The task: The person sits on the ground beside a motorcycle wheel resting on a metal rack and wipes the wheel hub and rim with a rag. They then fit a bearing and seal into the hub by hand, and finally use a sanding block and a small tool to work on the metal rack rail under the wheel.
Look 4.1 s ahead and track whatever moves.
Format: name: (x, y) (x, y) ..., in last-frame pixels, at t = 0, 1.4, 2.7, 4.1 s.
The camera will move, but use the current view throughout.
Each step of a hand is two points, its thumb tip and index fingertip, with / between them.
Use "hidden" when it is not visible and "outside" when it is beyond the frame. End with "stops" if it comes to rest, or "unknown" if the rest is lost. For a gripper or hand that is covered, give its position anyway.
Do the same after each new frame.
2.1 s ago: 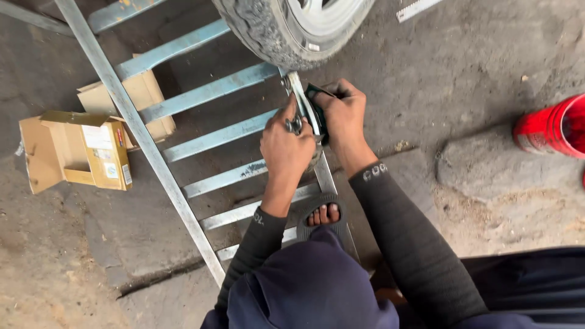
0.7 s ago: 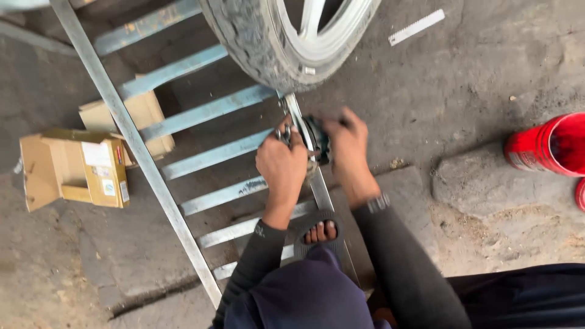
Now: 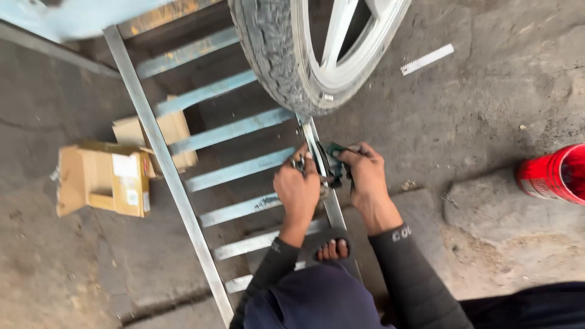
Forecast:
round metal drum brake panel: (318, 164) (313, 154) (312, 154) (317, 150)
green abrasive pad: (336, 157) (332, 147) (327, 154) (347, 162)
left hand: (306, 153)/(303, 143) (305, 139)/(299, 148) (302, 143)/(300, 134) (326, 167)/(306, 130)
right hand: (338, 147)/(336, 140) (337, 137)/(340, 134) (331, 143)/(334, 142) (349, 158)/(357, 158)

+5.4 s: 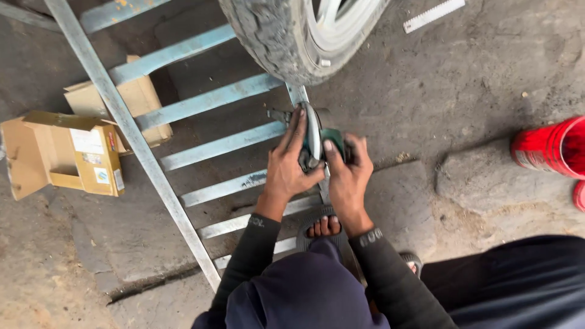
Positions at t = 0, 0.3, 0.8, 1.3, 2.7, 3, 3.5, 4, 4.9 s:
green abrasive pad: (333, 143) (329, 141) (329, 145) (330, 140) (324, 139) (320, 136) (322, 116) (319, 129) (323, 123)
right hand: (329, 140)/(334, 135) (327, 142)/(333, 139) (327, 142)/(333, 139) (333, 136)/(337, 132) (322, 133)/(323, 131) (320, 131)/(321, 127) (320, 118)/(325, 118) (319, 127)/(326, 125) (326, 116)/(333, 113)

